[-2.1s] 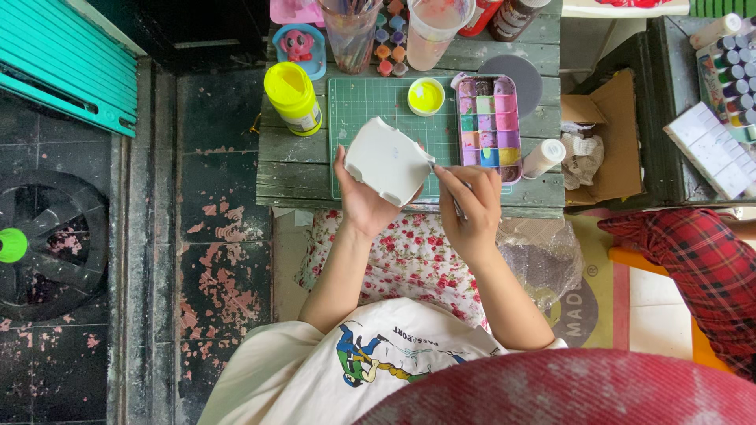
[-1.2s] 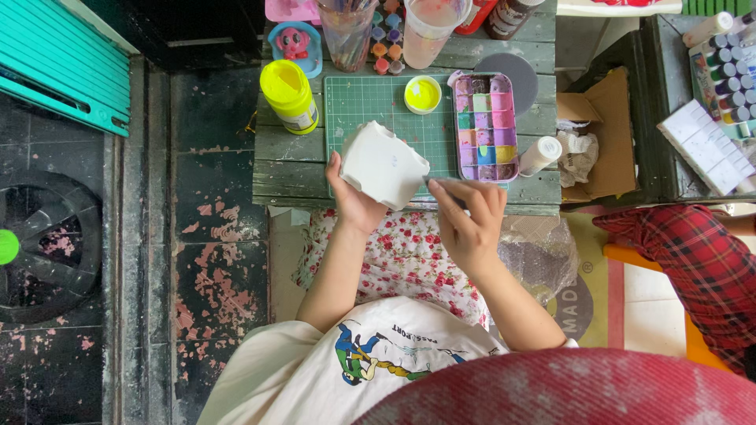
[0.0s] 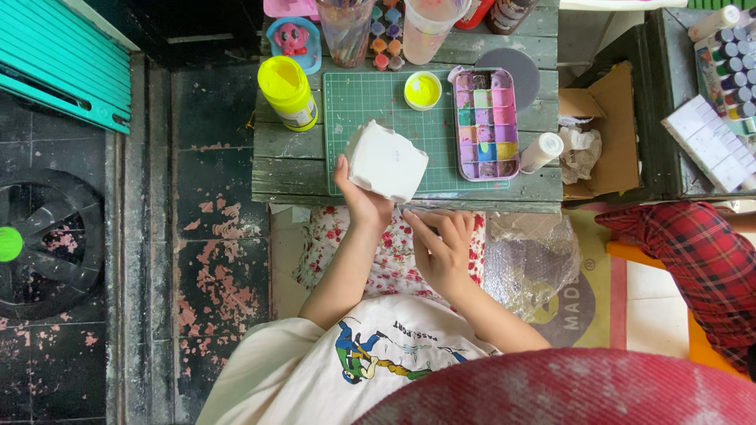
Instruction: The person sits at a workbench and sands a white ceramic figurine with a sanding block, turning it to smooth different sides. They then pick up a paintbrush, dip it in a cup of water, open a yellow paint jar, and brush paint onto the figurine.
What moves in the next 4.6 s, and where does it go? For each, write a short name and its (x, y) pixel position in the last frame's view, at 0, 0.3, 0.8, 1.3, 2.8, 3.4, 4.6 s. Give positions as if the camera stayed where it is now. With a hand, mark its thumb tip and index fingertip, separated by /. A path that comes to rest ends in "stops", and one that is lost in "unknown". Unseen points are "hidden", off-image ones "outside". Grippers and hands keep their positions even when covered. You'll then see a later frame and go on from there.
white ceramic figurine: (386, 162) (381, 161) (388, 154) (391, 142) (384, 135) (390, 135) (381, 138)
dark gray sandpaper sheet: (423, 221) (421, 219) (470, 208) (481, 197) (478, 149) (575, 61) (551, 61)
left hand: (336, 158)/(366, 130) (339, 163)/(360, 131) (398, 179)/(378, 130) (408, 168)/(393, 110) (405, 173)/(392, 139) (413, 160)/(379, 123) (467, 130)/(455, 130)
right hand: (419, 226)/(409, 209) (422, 216)/(408, 200) (463, 198)/(460, 182) (490, 182)/(505, 161) (505, 169)/(518, 163) (589, 61)/(605, 49) (553, 59)/(566, 48)

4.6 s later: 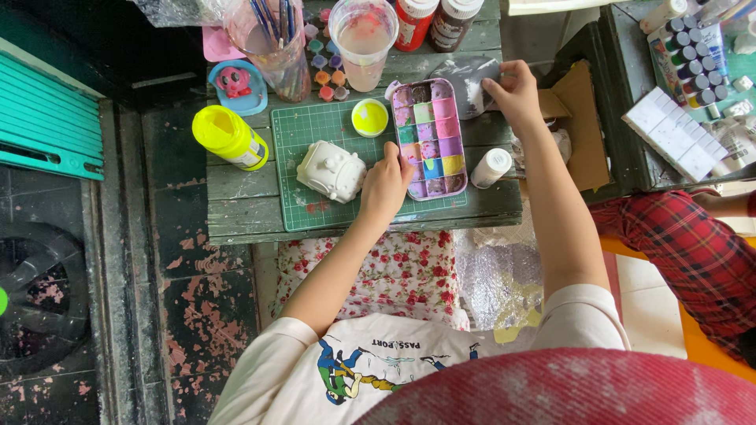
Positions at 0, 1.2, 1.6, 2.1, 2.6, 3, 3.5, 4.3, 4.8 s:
purple paint palette: (429, 139) (425, 130) (422, 132) (418, 136) (413, 137) (412, 158) (411, 160) (422, 178) (424, 189)
left hand: (406, 159)/(394, 159) (410, 168)/(412, 143) (408, 172)/(409, 150) (402, 173)/(405, 150) (387, 170)/(394, 148) (359, 197)/(374, 183) (374, 205)/(374, 180) (361, 166)/(394, 128) (385, 224)/(401, 181)
right hand: (484, 79)/(497, 67) (432, 162)/(430, 151) (426, 153)/(428, 150) (440, 190)/(437, 181) (454, 183)/(454, 169) (452, 174)/(414, 159) (446, 187)/(411, 165) (471, 193)/(468, 179) (435, 202)/(445, 192)

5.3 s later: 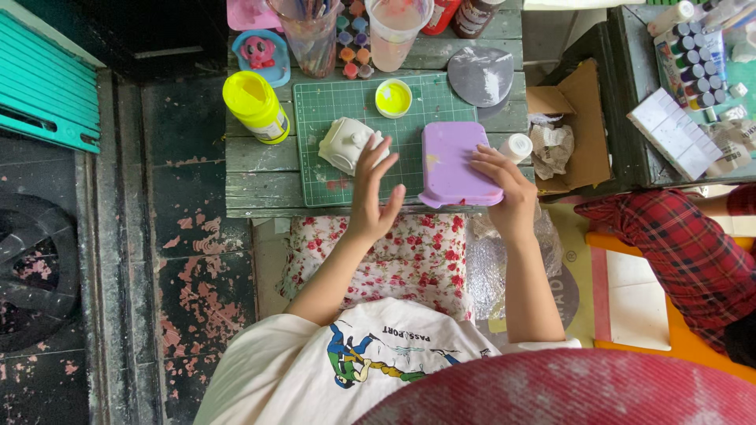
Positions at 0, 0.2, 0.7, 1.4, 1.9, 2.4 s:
purple paint palette: (461, 163) (476, 145) (455, 131) (425, 131) stops
left hand: (407, 185)/(398, 151) (363, 153)/(340, 125) (351, 141)/(342, 130) (355, 149)/(351, 115) (348, 153)/(345, 112) (356, 147)/(348, 113)
right hand: (477, 176)/(473, 161) (499, 149)/(524, 109) (484, 116)/(491, 78) outside outside outside

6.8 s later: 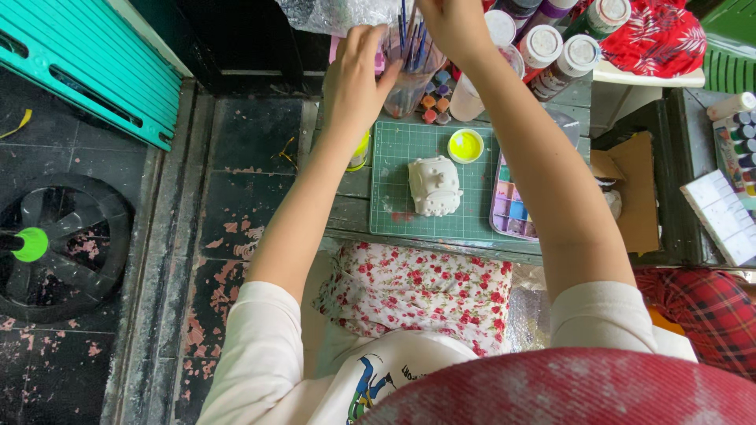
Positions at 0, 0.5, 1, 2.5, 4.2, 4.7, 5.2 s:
left hand: (404, 65)/(378, 21) (424, 81)/(388, 15) (422, 84)/(407, 44) (390, 45)/(392, 33) (432, 79)/outside (427, 81)/(391, 4) (380, 111)/(347, 66)

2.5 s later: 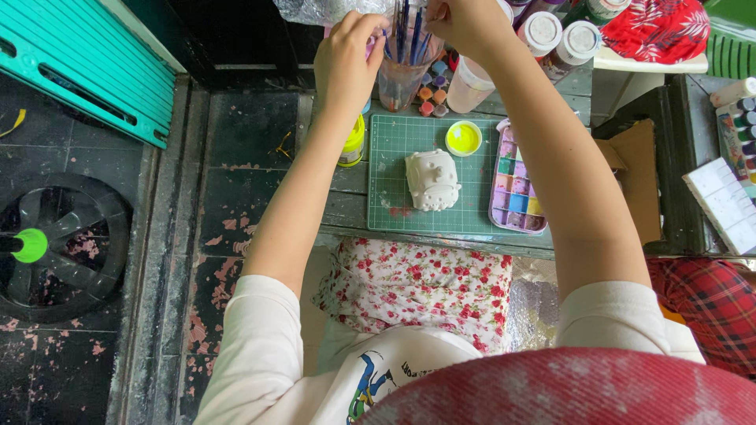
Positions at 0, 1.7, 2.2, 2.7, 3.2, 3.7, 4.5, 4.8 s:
blue-handled paintbrush: hidden hidden hidden hidden (389, 105) (406, 114) (414, 131) (411, 155)
yellow paint jar: (352, 142) (352, 142) (352, 142) (352, 142) (341, 137) (343, 137) (343, 135) (339, 131)
left hand: (382, 37)/(383, 24) (426, 72)/outside (421, 73)/outside (373, 105)/(338, 59) (364, 157)/(319, 122) (353, 173)/(324, 146) (363, 159)/(325, 136) (353, 167)/(324, 133)

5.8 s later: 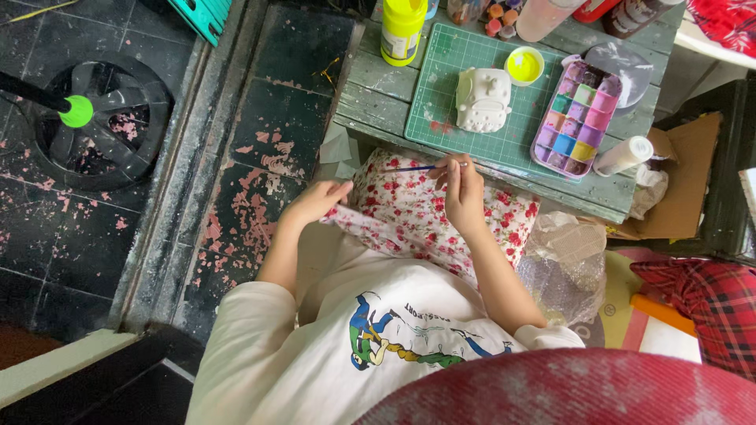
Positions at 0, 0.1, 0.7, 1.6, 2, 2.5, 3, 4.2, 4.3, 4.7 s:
blue-handled paintbrush: (423, 168) (413, 174) (411, 184) (540, 185) (528, 191) (528, 184) (571, 128) (583, 86) (587, 85) (614, 94)
red floral cloth: (428, 216) (424, 216) (425, 216) (457, 225) (459, 229) (439, 222) (454, 221) stops
left hand: (350, 191)/(342, 204) (346, 214)/(336, 226) (360, 196)/(368, 190) (387, 184)/(395, 171) (426, 186)/(431, 173) (375, 227)/(368, 218) (484, 128)/(478, 71) (514, 72)/(513, 53) (516, 70)/(515, 54) (520, 69)/(525, 46)
right hand: (450, 164)/(441, 167) (457, 165)/(443, 169) (446, 174)/(434, 176) (620, 189)/(595, 190) (597, 192)/(575, 194) (591, 191)/(576, 191) (602, 155)/(595, 145) (613, 109)/(604, 104) (622, 111)/(614, 105) (649, 126)/(640, 117)

